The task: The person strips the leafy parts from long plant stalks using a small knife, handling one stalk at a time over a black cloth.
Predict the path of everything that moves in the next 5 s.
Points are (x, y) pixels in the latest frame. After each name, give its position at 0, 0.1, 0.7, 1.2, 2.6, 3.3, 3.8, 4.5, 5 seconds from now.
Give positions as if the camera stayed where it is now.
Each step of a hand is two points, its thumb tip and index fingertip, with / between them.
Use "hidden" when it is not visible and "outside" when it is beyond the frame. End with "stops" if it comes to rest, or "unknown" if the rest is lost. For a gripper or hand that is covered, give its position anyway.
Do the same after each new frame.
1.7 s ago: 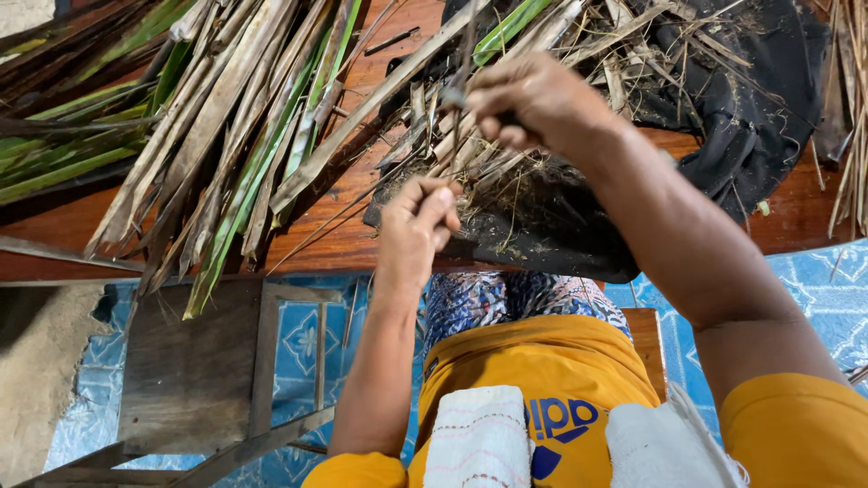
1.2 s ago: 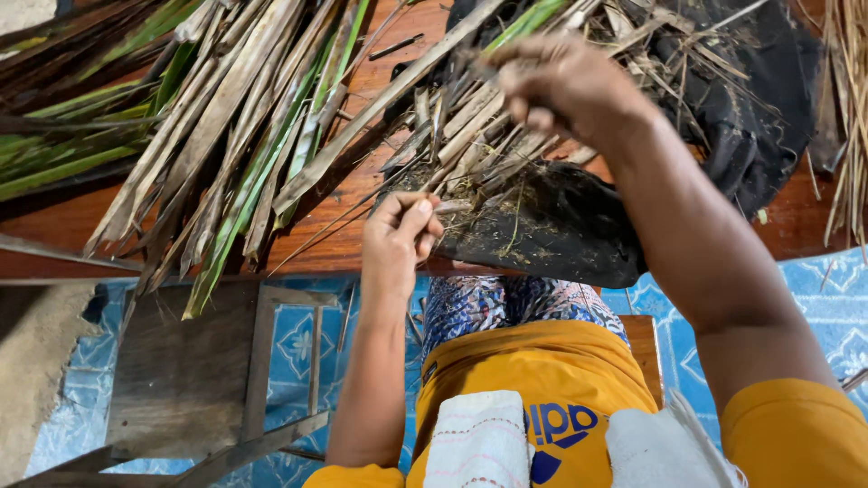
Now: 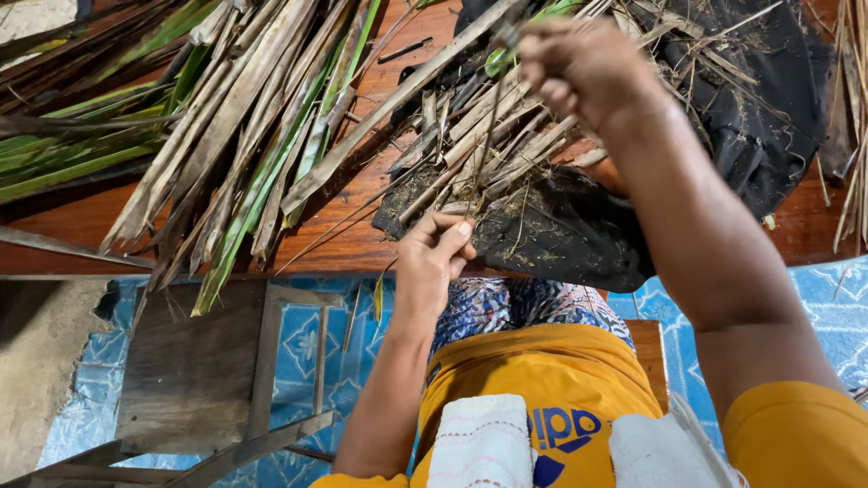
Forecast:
small knife with curved dark handle: (513, 38) (513, 43) (441, 182) (504, 54) (453, 139) (454, 154) (439, 181) (485, 76) (436, 182)
thin palm leaf stalk: (494, 115) (481, 117) (465, 90) (491, 117) (461, 99) (450, 91) (442, 101) (469, 102) (453, 90)
left hand: (468, 229)/(471, 226) (454, 220)/(457, 221) (445, 197)/(445, 206) (449, 223)/(451, 227) (446, 210)/(447, 212) (431, 206)/(434, 203) (433, 188)/(434, 186) (429, 219)/(438, 213) (440, 196)/(441, 192)
right hand: (528, 46)/(507, 46) (528, 60)/(510, 51) (457, 183)/(445, 189) (515, 68)/(518, 69) (466, 141)/(457, 148) (468, 156)/(443, 148) (454, 184)/(428, 171) (501, 84)/(475, 75) (455, 186)/(434, 178)

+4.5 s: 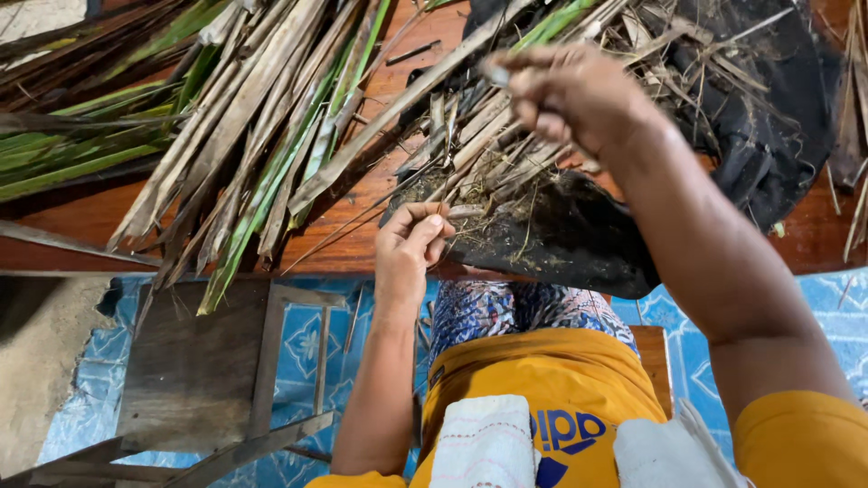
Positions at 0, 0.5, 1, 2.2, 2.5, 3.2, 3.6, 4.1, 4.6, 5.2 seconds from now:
small knife with curved dark handle: (499, 76) (447, 182) (532, 34) (473, 108) (449, 161) (473, 105) (513, 39) (448, 185) (468, 116) (460, 143)
thin palm leaf stalk: (481, 102) (465, 89) (497, 126) (481, 114) (469, 86) (483, 85) (491, 119) (435, 92) (464, 104) (445, 97)
left hand: (438, 218)/(447, 213) (450, 196)/(450, 191) (445, 239)/(452, 233) (433, 285)/(441, 285) (446, 205)/(451, 196) (462, 207)/(464, 210) (448, 240)/(456, 244) (433, 197)/(439, 193) (451, 239)/(453, 233) (434, 221)/(438, 225)
right hand: (514, 84)/(488, 75) (465, 186)/(444, 177) (544, 36)/(536, 36) (487, 118)/(479, 120) (468, 165)/(453, 165) (486, 115)/(488, 117) (532, 50)/(524, 50) (467, 189)/(438, 178) (485, 126)/(463, 119) (477, 143)/(450, 133)

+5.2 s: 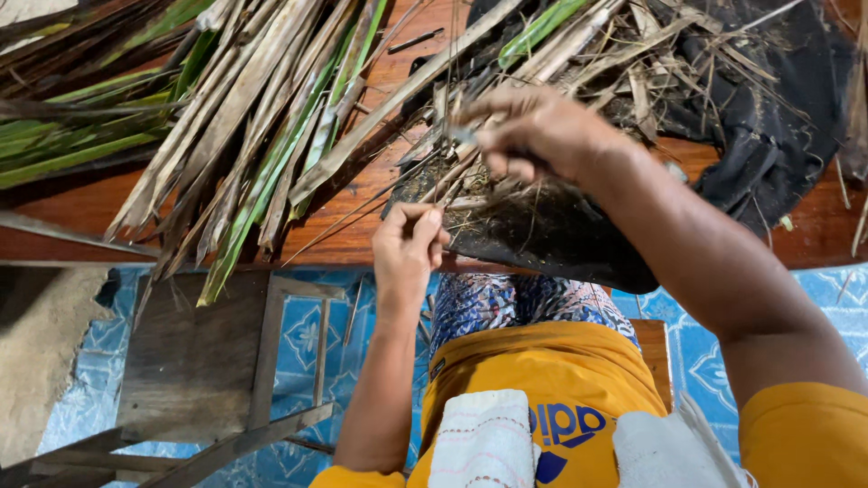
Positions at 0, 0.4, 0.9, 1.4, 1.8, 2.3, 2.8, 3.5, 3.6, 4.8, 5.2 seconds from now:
small knife with curved dark handle: (464, 136) (445, 186) (475, 84) (448, 183) (467, 115) (453, 166) (452, 159) (464, 129) (460, 139) (497, 52) (534, 19)
thin palm leaf stalk: (449, 88) (452, 87) (473, 102) (454, 96) (463, 91) (454, 94) (463, 90) (472, 81) (466, 82) (466, 167) (476, 158)
left hand: (437, 214)/(441, 219) (437, 195)/(443, 199) (445, 218)/(451, 220) (431, 196)/(429, 195) (442, 207)/(443, 215) (435, 216)/(444, 216) (439, 223)/(449, 220) (451, 201)/(468, 196) (456, 189)/(465, 185) (414, 288)/(420, 290) (407, 287)/(415, 291)
right hand: (481, 136)/(454, 125) (460, 189)/(440, 179) (500, 87)/(485, 85) (466, 187)/(434, 174) (484, 117)/(461, 114) (471, 166)/(446, 161) (470, 158)/(453, 158) (483, 133)/(471, 135) (480, 144)/(467, 137) (523, 65)/(506, 60) (555, 35)/(541, 26)

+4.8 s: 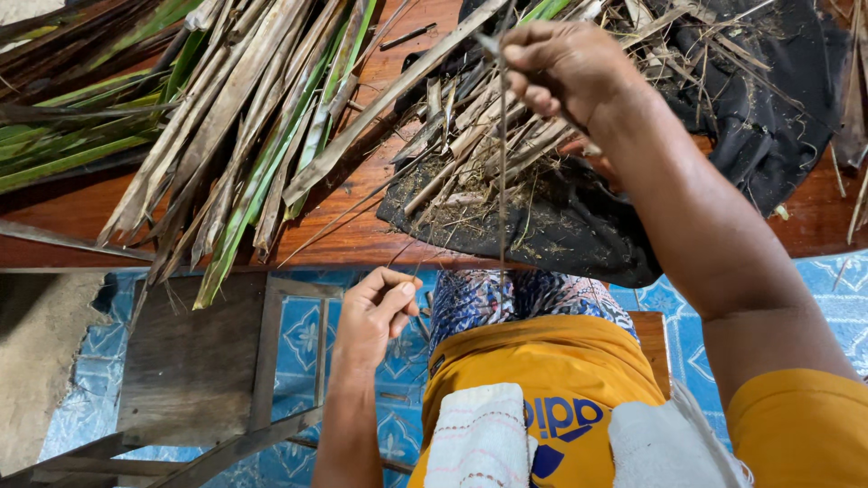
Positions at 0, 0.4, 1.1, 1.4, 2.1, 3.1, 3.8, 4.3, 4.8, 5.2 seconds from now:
small knife with curved dark handle: (490, 46) (526, 11) (458, 120) (446, 153) (453, 128) (448, 163) (474, 78) (490, 58) (462, 121) (440, 171)
thin palm leaf stalk: (461, 163) (471, 154) (396, 131) (424, 90) (450, 82) (457, 96) (470, 130) (463, 159) (472, 153) (427, 195)
thin brown palm leaf strip: (503, 176) (517, 183) (521, 219) stops
left hand: (411, 286)/(417, 288) (405, 285)/(412, 289) (401, 196)/(403, 194) (428, 161)/(424, 156) (449, 164)/(444, 162) (442, 174)/(441, 169) (440, 240)/(439, 235) (417, 277)/(418, 272) (395, 311)/(400, 311) (396, 258)/(403, 252)
right hand: (516, 58)/(499, 54) (547, 27)/(533, 19) (473, 122)/(454, 117) (463, 157)/(430, 136) (472, 133)/(453, 122) (467, 165)/(439, 157) (489, 90)/(487, 89) (504, 67)/(502, 64) (598, 7)/outside (461, 174)/(429, 164)

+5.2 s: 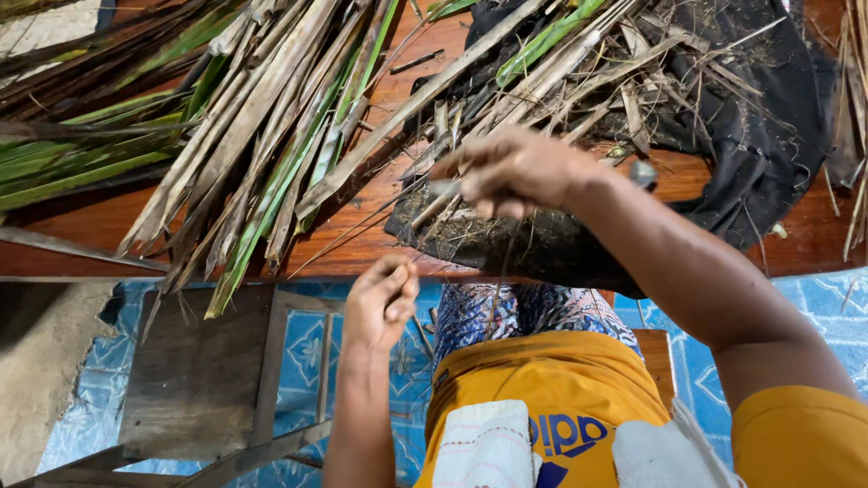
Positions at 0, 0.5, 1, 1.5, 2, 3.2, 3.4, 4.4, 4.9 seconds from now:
small knife with curved dark handle: (448, 187) (436, 207) (537, 23) (474, 141) (440, 169) (521, 59) (592, 164) (532, 195) (603, 167)
thin palm leaf stalk: (434, 210) (449, 159) (479, 146) (439, 199) (449, 166) (416, 208) (421, 226) (368, 260) hidden
left hand: (403, 270)/(410, 265) (426, 239)/(430, 233) (411, 283)/(412, 276) (399, 257)/(400, 255) (430, 237)/(432, 233) (346, 275)/(348, 272) (388, 262)/(391, 259) (263, 316)/(273, 277) unknown
right hand: (467, 190)/(437, 180) (455, 205)/(434, 208) (555, 39)/(537, 29) (484, 149)/(462, 131) (459, 169)/(446, 174) (569, 65)/(543, 80) (443, 220)/(410, 201) (452, 217)/(436, 215) (457, 169)/(447, 138)

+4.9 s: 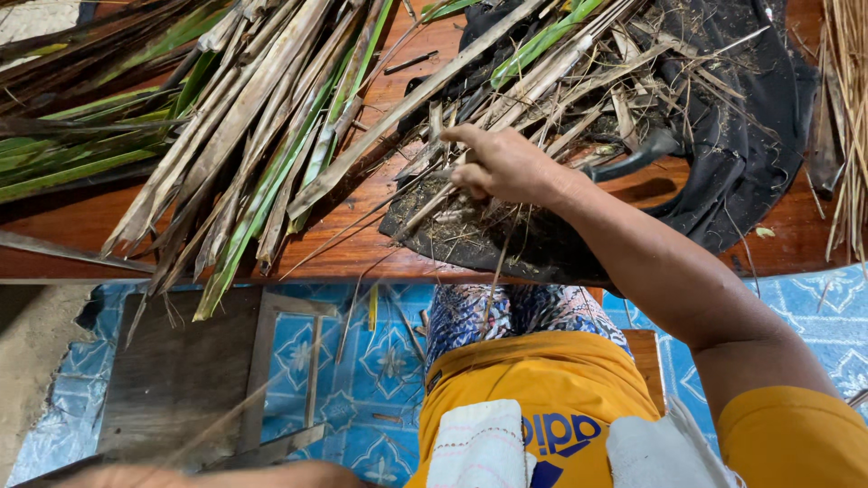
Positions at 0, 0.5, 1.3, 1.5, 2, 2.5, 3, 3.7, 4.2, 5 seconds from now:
small knife with curved dark handle: (597, 172) (613, 171) (666, 175) (669, 177) (656, 150) (457, 177) (454, 178) (452, 190) (480, 97) (449, 166)
thin brown palm leaf strip: (511, 230) (511, 230) (527, 209) (508, 165) (467, 143) (473, 90) (509, 80) (496, 110) (505, 109) (477, 125)
right hand: (454, 173)/(442, 142) (470, 151)/(478, 156) (524, 80)/(525, 90) (523, 77)/(524, 88) (521, 105)/(509, 110) (478, 175)/(447, 168) (469, 181)/(452, 180) (470, 187)/(448, 185) (498, 113)/(482, 103) (469, 170)/(450, 164)

